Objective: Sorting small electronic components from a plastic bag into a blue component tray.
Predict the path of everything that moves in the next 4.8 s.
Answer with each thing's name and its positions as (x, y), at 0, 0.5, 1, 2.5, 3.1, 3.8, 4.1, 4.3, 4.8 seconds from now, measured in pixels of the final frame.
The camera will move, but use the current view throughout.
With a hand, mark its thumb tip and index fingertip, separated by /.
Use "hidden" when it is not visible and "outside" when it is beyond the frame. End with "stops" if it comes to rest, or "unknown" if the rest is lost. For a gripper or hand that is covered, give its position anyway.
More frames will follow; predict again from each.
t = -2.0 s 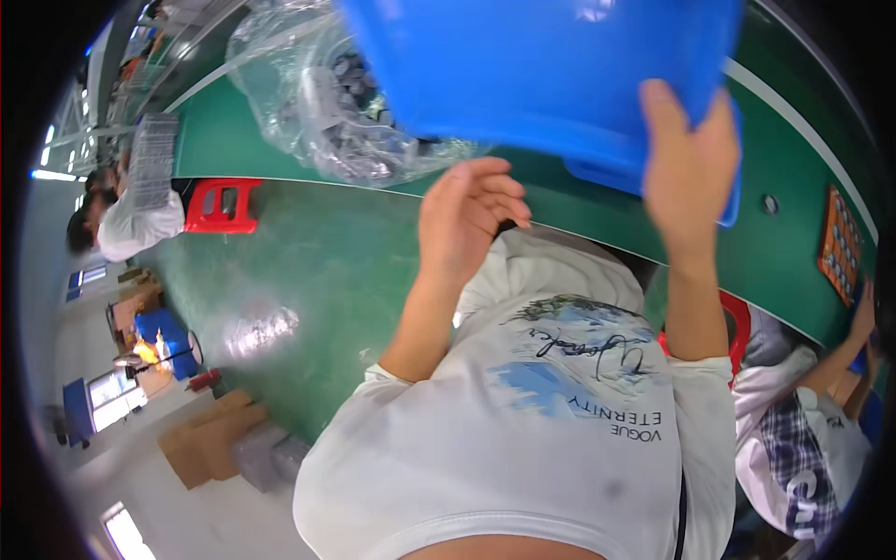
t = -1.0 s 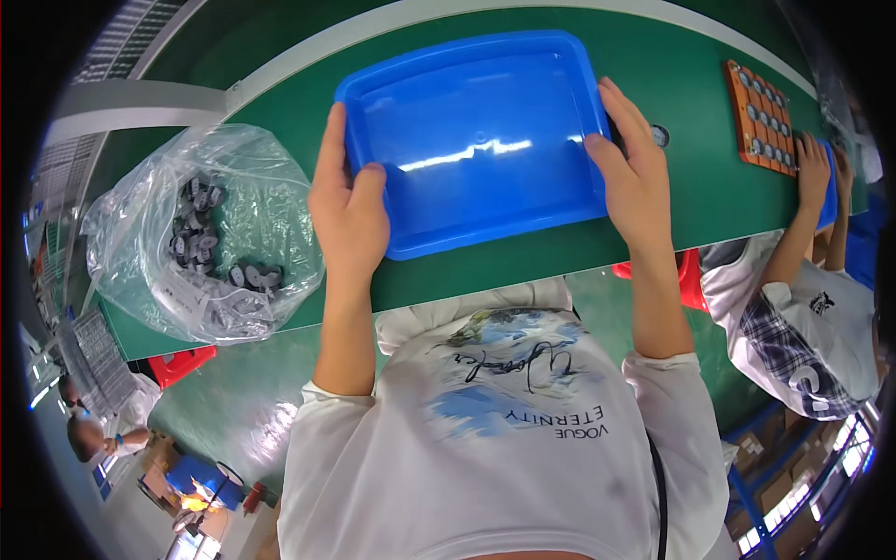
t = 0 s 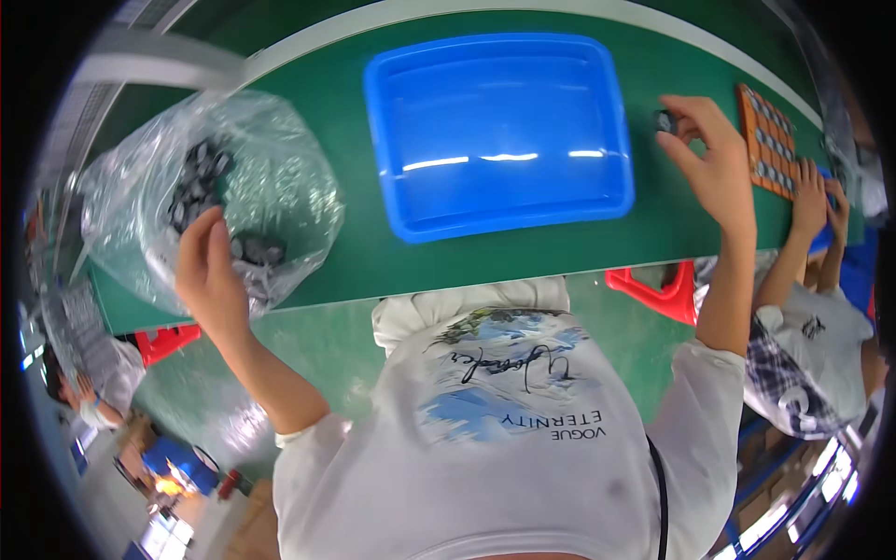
small gray oval component: (666, 122) (377, 101) (367, 99) (495, 100) (469, 77) (433, 70) stops
small gray oval component: hidden hidden hidden hidden (413, 108) (428, 101) (428, 101) (430, 99) (422, 104)
small gray oval component: hidden hidden hidden (540, 100) hidden hidden hidden hidden (501, 104)
left hand: (218, 228)/(213, 210) (253, 232)/(241, 209) (255, 230)/(249, 208) (429, 129)/(444, 101) (407, 125)/(407, 114) (320, 133)/(311, 120) (308, 150)/(298, 140) (418, 120)/(413, 106) (417, 117)/(417, 109)
right hand: (662, 138)/(659, 104) (424, 95)/(412, 78) (418, 89)/(402, 74) (514, 106)/(486, 62) (480, 86)/(489, 67) (448, 86)/(440, 75) (451, 85)/(438, 72) (455, 82)/(439, 69) (502, 120)/(496, 93)

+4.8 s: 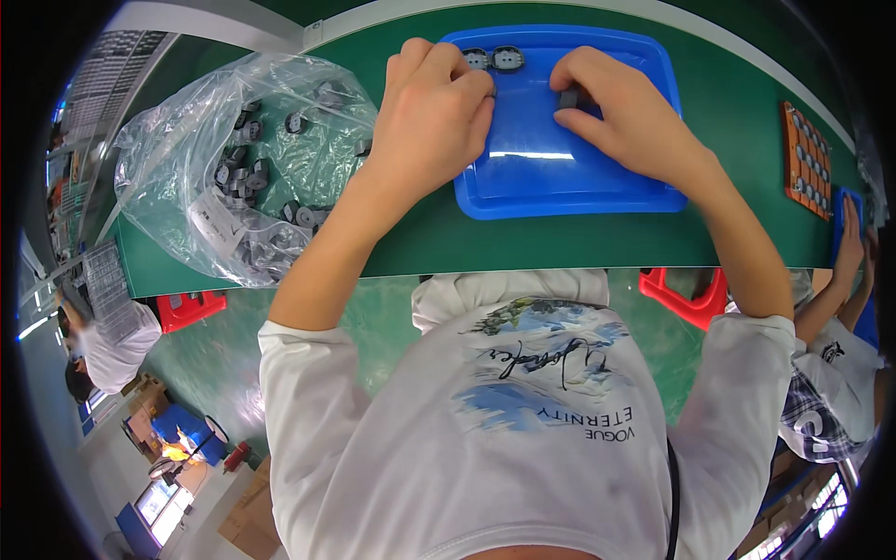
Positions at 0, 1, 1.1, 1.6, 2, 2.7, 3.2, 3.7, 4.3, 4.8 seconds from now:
small gray oval component: (568, 98) (555, 94) (549, 96) (522, 91) (519, 79) (514, 86) stops
small gray oval component: (295, 123) (295, 123) (295, 123) (295, 123) (298, 120) (309, 160) (333, 173) (505, 134) (490, 115) hidden
small gray oval component: hidden hidden hidden (375, 146) (375, 146) (341, 147) (588, 133) (528, 133) (510, 112) (511, 106)
left hand: (486, 100)/(487, 93) (464, 105)/(459, 91) (450, 107)/(444, 93) (299, 146)/(293, 135) (306, 133)/(291, 105) (317, 173)/(309, 142) (343, 186)/(331, 174) (494, 151)/(498, 133) (476, 130)/(481, 120) (476, 124)/(484, 113)
right hand: (566, 114)/(562, 87) (572, 110)/(564, 96) (565, 113)/(557, 99) (547, 106)/(537, 90) (542, 95)/(532, 79) (368, 148)/(349, 143) (605, 128)/(618, 119) (548, 144)/(549, 133) (530, 129)/(530, 117) (533, 126)/(531, 113)

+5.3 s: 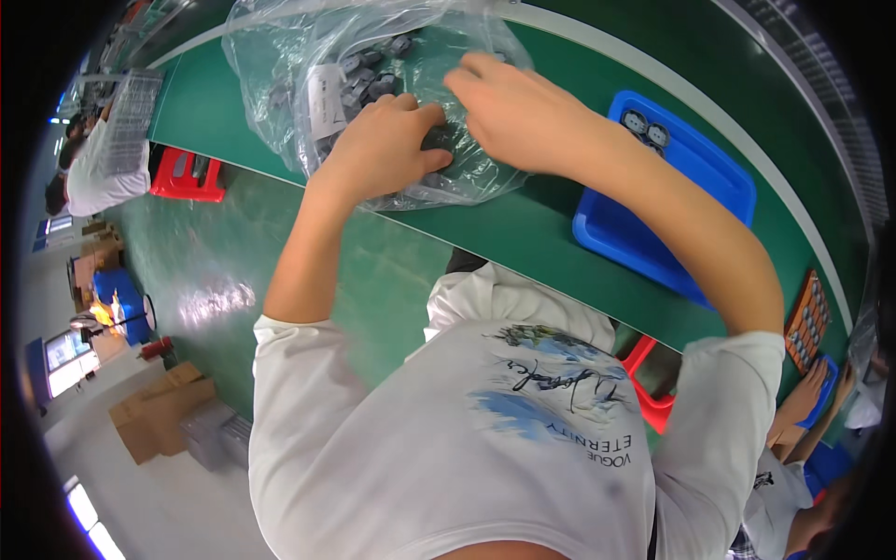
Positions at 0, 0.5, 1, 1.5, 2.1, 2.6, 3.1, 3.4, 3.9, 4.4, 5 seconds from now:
small gray oval component: (642, 175) (647, 181) (652, 188) (652, 188) (652, 188) (652, 188) (652, 188) (652, 188) (648, 191) (651, 192) (657, 188)
small gray oval component: hidden hidden hidden (442, 94) (612, 215) (619, 220) (627, 233) (625, 227) (622, 218) (613, 201) (614, 194)
small gray oval component: (486, 79) (471, 94) (698, 219) (684, 236) (656, 234) (657, 233) (657, 233) (658, 238) stops
small gray oval component: hidden (501, 81) (721, 225) hidden hidden hidden hidden hidden hidden hidden hidden
left hand: (435, 147)/(433, 125) (427, 139)/(420, 117) (453, 112)/(453, 90) (447, 111)/(449, 85) (598, 221)/(627, 204) (604, 227)/(628, 215) (605, 229)/(628, 224) (606, 237)/(612, 224) (594, 218)/(609, 215) (600, 204)/(606, 197) (605, 200)/(609, 191)
right hand: (488, 112)/(477, 90) (487, 104)/(458, 88) (704, 239)/(695, 200) (696, 249)/(708, 240) (663, 248)/(670, 222) (661, 251)/(665, 235) (659, 252)/(665, 241) (664, 245)/(676, 239) (647, 186)/(659, 188) (648, 186)/(660, 176) (643, 200)/(646, 189)

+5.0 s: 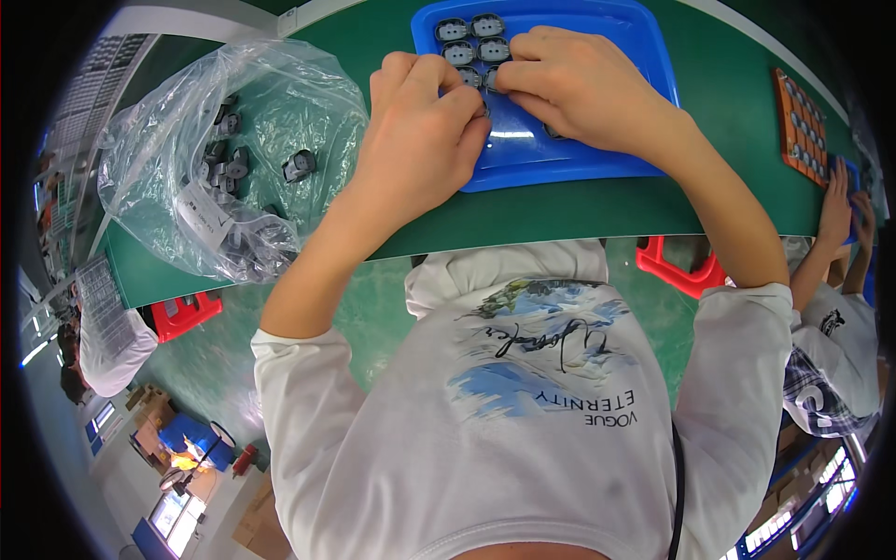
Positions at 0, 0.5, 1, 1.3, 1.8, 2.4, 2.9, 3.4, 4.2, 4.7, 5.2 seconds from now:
small gray oval component: (459, 55) (459, 55) (459, 55) (459, 55) (459, 55) (459, 55) (459, 55) (459, 55) (459, 55) (483, 50) (466, 60)
small gray oval component: (494, 50) (494, 50) (494, 50) (494, 50) (494, 50) (494, 50) (494, 50) (494, 50) (511, 45) (521, 51) (491, 58)
small gray oval component: (497, 81) (496, 78) (497, 76) (497, 75) (541, 109) stops
small gray oval component: (482, 112) (479, 111) (481, 105) (483, 102) (488, 99) (491, 107) (490, 108) hidden hidden (479, 131) (479, 131)
small gray oval component: (556, 130) (556, 130) (556, 130) (556, 130) (556, 123) (528, 117) (509, 106) (535, 109) (576, 116) stops
left hand: (477, 124)/(472, 113) (468, 127)/(471, 114) (471, 122)/(475, 108) (477, 123)/(479, 105) (484, 114)/(477, 84) (478, 124)/(484, 112) (475, 124)/(482, 112) (477, 122)/(482, 105) (504, 144)/(506, 127) (474, 71)/(480, 58) (455, 75)/(463, 62)
right hand: (518, 97)/(513, 84) (520, 90)/(513, 77) (517, 92)/(508, 75) (516, 91)/(507, 79) (568, 127)/(567, 96) (546, 131)/(540, 112) (520, 106)/(520, 90) (524, 101)/(532, 87) (528, 78)/(523, 56) (537, 68)/(536, 54) (516, 72)/(510, 61)

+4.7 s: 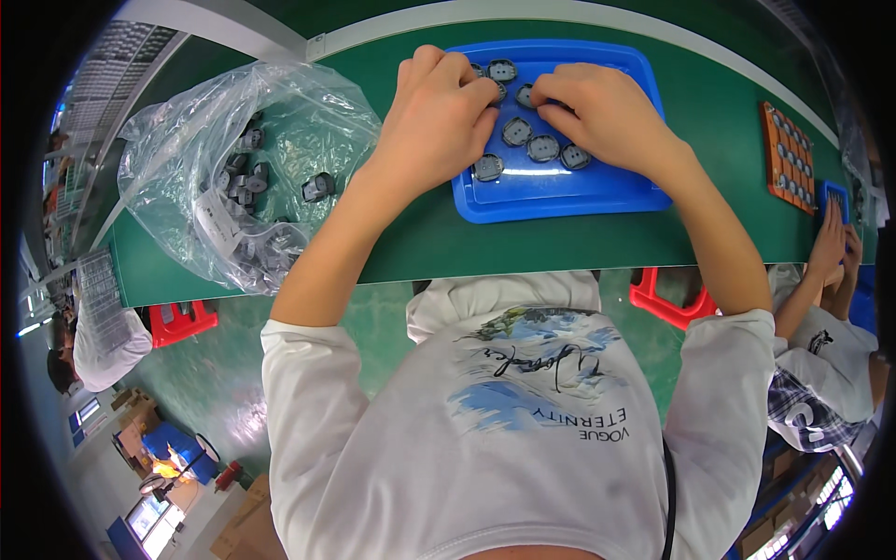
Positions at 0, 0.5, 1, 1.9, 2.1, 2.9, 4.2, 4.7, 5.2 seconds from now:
small gray oval component: (496, 92) (480, 101) (482, 95) hidden hidden (473, 96) stops
small gray oval component: (529, 95) (502, 100) stops
small gray oval component: (543, 148) (543, 148) (543, 148) (543, 148) (543, 148) (543, 148) (543, 148) (543, 148) (517, 148)
small gray oval component: (489, 168) (489, 168) (489, 168) hidden hidden (501, 156) (486, 120) (481, 120) (477, 120)
small gray oval component: (575, 157) (575, 157) (575, 157) (575, 157) (575, 157) (575, 157) (575, 157) (575, 157) (596, 163)
small gray oval component: hidden hidden hidden hidden hidden hidden hidden (602, 87) (602, 119)
left hand: (486, 111)/(492, 99) (469, 114)/(477, 102) (466, 107)/(476, 96) (509, 151)/(505, 142) (514, 144)/(507, 138) (498, 172)/(490, 153) (474, 136)/(481, 122) (491, 140)/(497, 126) (537, 185)/(543, 176)
right hand: (542, 111)/(542, 97) (523, 113)/(519, 103) (522, 106)/(517, 94) (526, 110)/(523, 94) (522, 107)/(516, 95) (539, 145)/(530, 132) (524, 132)/(522, 120) (581, 95)/(577, 77) (591, 167)/(604, 147)

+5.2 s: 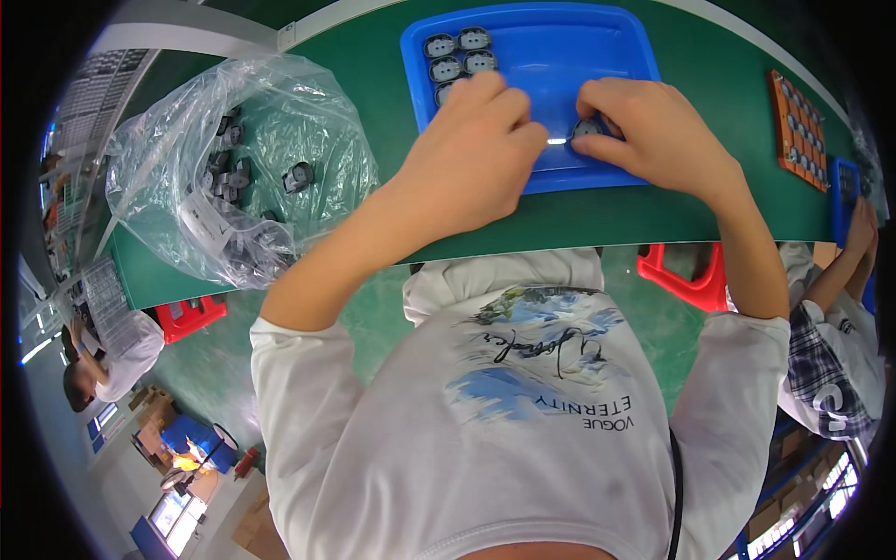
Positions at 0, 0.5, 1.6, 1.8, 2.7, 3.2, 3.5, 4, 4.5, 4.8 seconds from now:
small gray oval component: (502, 121) (471, 123) (470, 119) (466, 121) (458, 122) stops
small gray oval component: (587, 133) (547, 123) (491, 115) stops
small gray oval component: (592, 85) (593, 118) (559, 106) (555, 105) (584, 99) (567, 137) (569, 136) (571, 134) (569, 123) (572, 122)
small gray oval component: (298, 176) (298, 176) (298, 176) (298, 176) (304, 162) (303, 175) (290, 177) (291, 187) (291, 187) (271, 194)
left hand: (524, 158)/(530, 149) (461, 137)/(465, 127) (456, 134)/(461, 121) (451, 128)/(452, 115) (311, 173)/(300, 145) (318, 186)/(308, 159) (299, 180)/(292, 167) (284, 189)/(284, 171) (289, 190)/(282, 179) (278, 186)/(269, 180)
right hand: (582, 137)/(596, 114) (567, 138)/(561, 104) (514, 130)/(513, 115) (539, 121)/(532, 99) (597, 119)/(578, 77) (595, 151)/(591, 138) (604, 148)/(593, 138) (602, 146)/(595, 134) (593, 140)/(595, 125) (595, 140)/(601, 126)

